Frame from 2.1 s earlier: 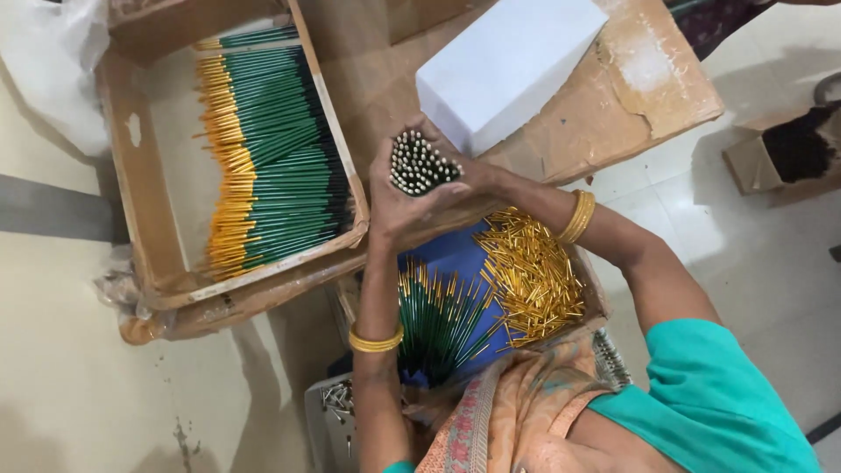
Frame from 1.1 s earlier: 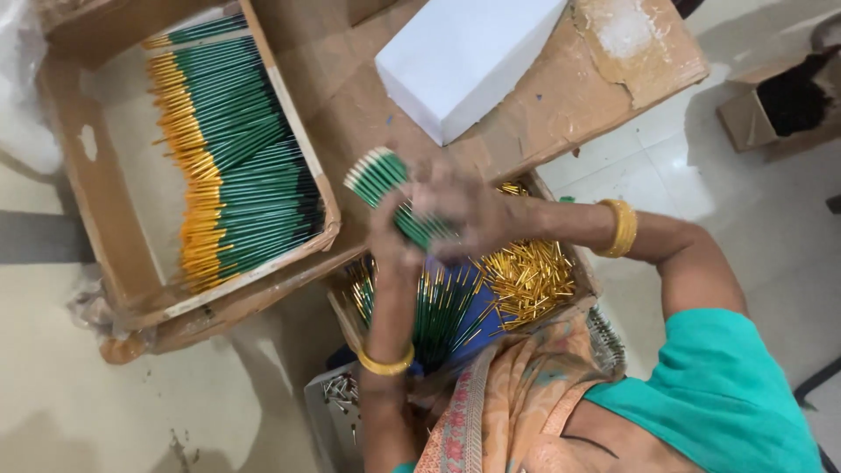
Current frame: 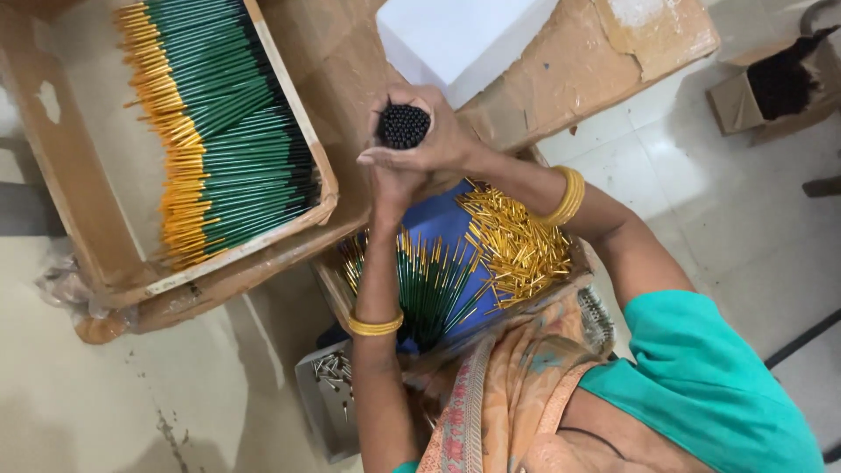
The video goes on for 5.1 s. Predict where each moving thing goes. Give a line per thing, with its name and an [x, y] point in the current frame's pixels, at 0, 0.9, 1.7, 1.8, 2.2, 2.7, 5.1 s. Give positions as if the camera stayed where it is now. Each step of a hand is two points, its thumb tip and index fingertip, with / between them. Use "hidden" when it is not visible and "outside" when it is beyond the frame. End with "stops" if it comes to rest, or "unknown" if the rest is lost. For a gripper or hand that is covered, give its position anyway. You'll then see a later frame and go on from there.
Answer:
bundle of green brush handles: [402, 127] [589, 41] [604, 0] outside outside outside hidden
white box cover: [460, 37] [460, 37] outside outside outside outside outside
left hand: [428, 147]/[390, 112] [456, 114]/[364, 21] [331, 38]/[305, 9] [297, 37]/[290, 14] [272, 54]/[274, 32] [281, 64]/[280, 42] [458, 101]/[413, 13]
right hand: [367, 165]/[378, 133] outside/[585, 6] outside outside outside outside unknown

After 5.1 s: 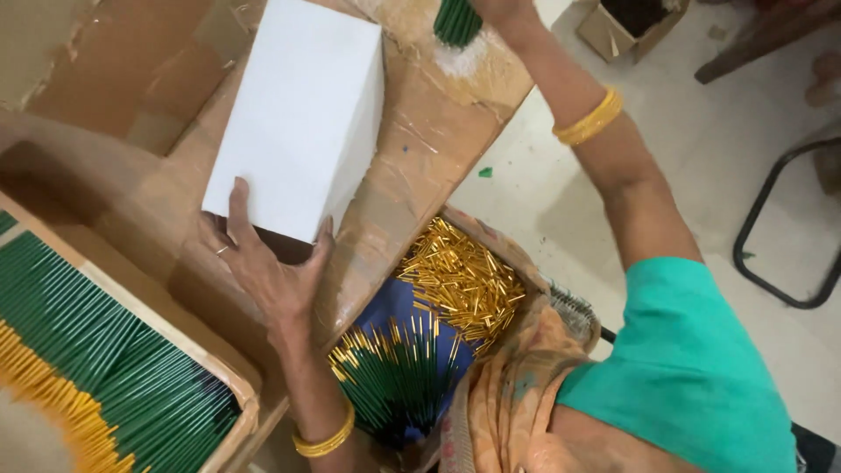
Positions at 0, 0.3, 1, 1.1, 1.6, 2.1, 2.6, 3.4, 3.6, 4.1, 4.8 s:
bundle of green brush handles: hidden [503, 59] [384, 372] [369, 388] [405, 379] [389, 387] [379, 403] [382, 410] [370, 411] [369, 417] [419, 399]
gold ferrule: hidden hidden hidden hidden hidden [395, 291] [408, 330] hidden hidden hidden hidden
left hand: [329, 231]/[235, 187] [336, 232]/[222, 208] [397, 372]/[391, 355] [397, 382]/[393, 366] [431, 386]/[419, 375] [419, 387]/[412, 377] [412, 398]/[406, 387] [409, 403]/[383, 405] [403, 402]/[378, 390] [404, 404]/[396, 395] [430, 397]/[416, 387]

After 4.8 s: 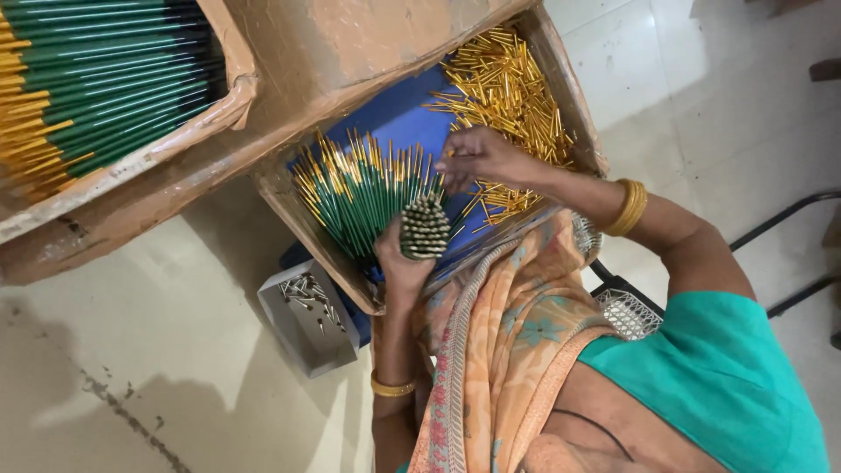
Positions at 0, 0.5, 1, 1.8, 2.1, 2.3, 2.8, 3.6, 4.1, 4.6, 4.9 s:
bundle of green brush handles: [423, 230] [382, 230] [385, 217] [390, 231] [360, 241] [362, 232] [360, 226] [351, 235] [362, 236] stops
green brush handle with gold ferrule: hidden hidden [431, 195] [415, 211] [410, 216] [409, 225] [407, 221] [401, 211] hidden hidden hidden
gold ferrule: hidden hidden hidden hidden hidden hidden hidden hidden [409, 129] [416, 162] [418, 156]
left hand: [435, 233]/[425, 218] [417, 234]/[403, 224] [426, 224]/[421, 212] [413, 235]/[406, 220] [394, 239]/[379, 230] [397, 238]/[381, 221] [396, 232]/[386, 218] [389, 231]/[379, 218] [408, 230]/[405, 223] [410, 235]/[409, 230] [408, 238]/[404, 228]
right hand: [441, 163]/[445, 169] [473, 98]/[445, 86] [444, 137]/[443, 142] [403, 119]/[404, 119] [406, 148]/[397, 146] [412, 158]/[378, 172] [394, 169]/[382, 164] [395, 162]/[387, 162] [416, 130]/[409, 133] [421, 143]/[416, 149] [417, 157]/[415, 157]

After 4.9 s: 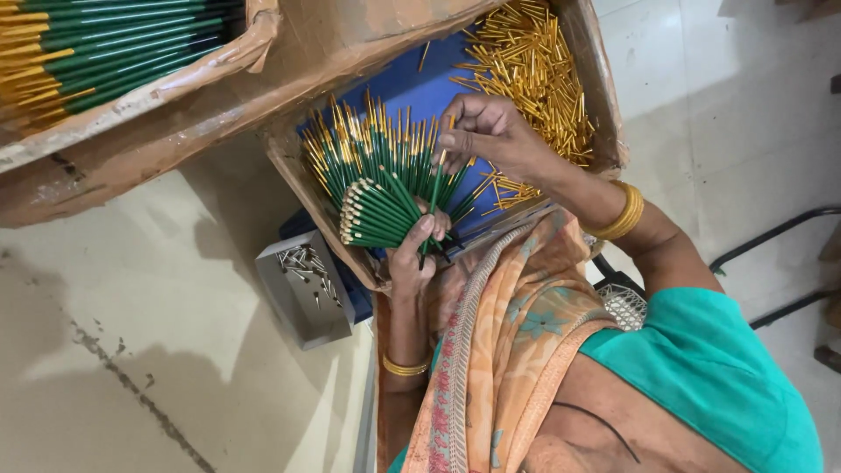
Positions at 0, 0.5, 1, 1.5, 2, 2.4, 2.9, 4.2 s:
bundle of green brush handles: [381, 215] [399, 213] [377, 208] [382, 198] [392, 222] [432, 195] [396, 203] [388, 194]
green brush handle with gold ferrule: hidden hidden hidden hidden hidden hidden [450, 130] [440, 190]
left hand: [428, 219]/[425, 209] [430, 201]/[421, 193] [418, 214]/[399, 198] [427, 204]/[421, 194] [424, 224]/[412, 221] [450, 212]/[445, 199] [410, 220]/[395, 205] [435, 209]/[430, 198]
right hand: [448, 134]/[445, 135] [438, 138]/[446, 145] [430, 79]/[421, 64] [444, 133]/[443, 136] [482, 161]/[491, 161] [496, 169]/[477, 161] [494, 93]/[482, 79] [456, 138]/[452, 144]

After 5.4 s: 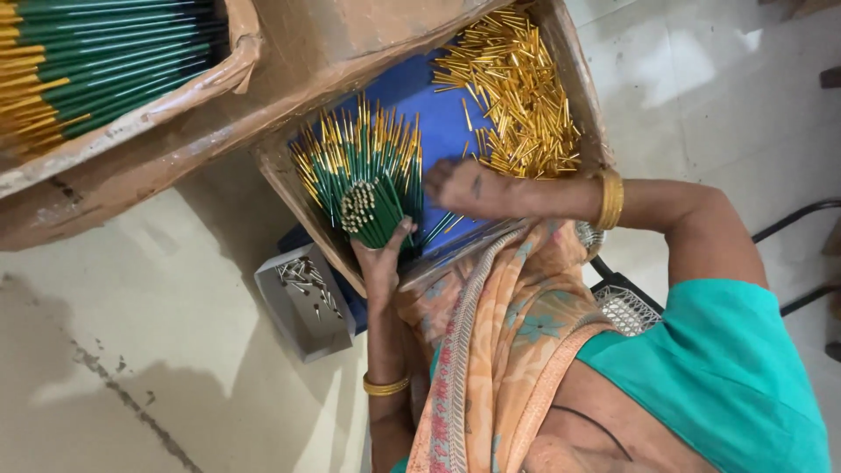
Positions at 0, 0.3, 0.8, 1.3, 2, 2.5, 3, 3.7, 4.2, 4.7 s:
bundle of green brush handles: [372, 213] [346, 216] [353, 214] [364, 205] [377, 212] [400, 219] [379, 224] [378, 209] [375, 215] [378, 206]
gold ferrule: hidden hidden hidden [427, 137] [445, 153] [446, 157] hidden hidden hidden hidden
green brush handle: hidden hidden hidden [408, 191] [429, 202] [436, 195] hidden hidden hidden hidden
left hand: [407, 221]/[396, 209] [386, 219]/[373, 206] [392, 217]/[377, 206] [406, 211]/[403, 205] [425, 219]/[418, 212] [433, 218]/[420, 207] [414, 232]/[401, 228] [420, 214]/[416, 206] [410, 219]/[388, 206] [426, 213]/[416, 205]
right hand: [443, 201]/[440, 187] [464, 164]/[443, 161] [464, 161]/[449, 152] [433, 127]/[431, 126] [448, 130]/[451, 136] [443, 148]/[449, 152] [448, 123]/[427, 115] [432, 153]/[431, 156] [457, 144]/[453, 127] [438, 139]/[436, 142]

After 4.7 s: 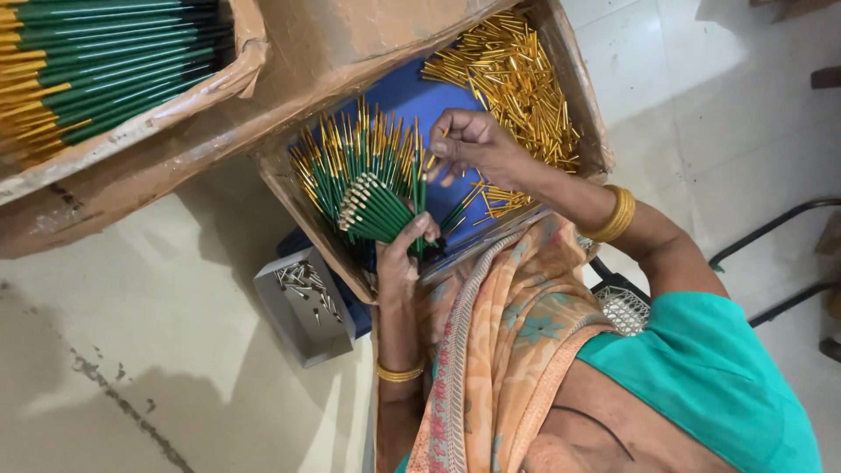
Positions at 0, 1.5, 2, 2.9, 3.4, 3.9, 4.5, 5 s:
left hand: [424, 217]/[415, 209] [416, 210]/[413, 201] [413, 229]/[403, 228] [418, 217]/[409, 210] [408, 226]/[401, 221] [415, 221]/[409, 213] [414, 230]/[398, 220] [413, 217]/[409, 206]
right hand: [437, 144]/[434, 147] [434, 133]/[432, 136] [413, 127]/[422, 126] [422, 159]/[424, 166] [414, 71]/[412, 51] [428, 142]/[427, 148] [473, 172]/[454, 161] [429, 138]/[429, 139]

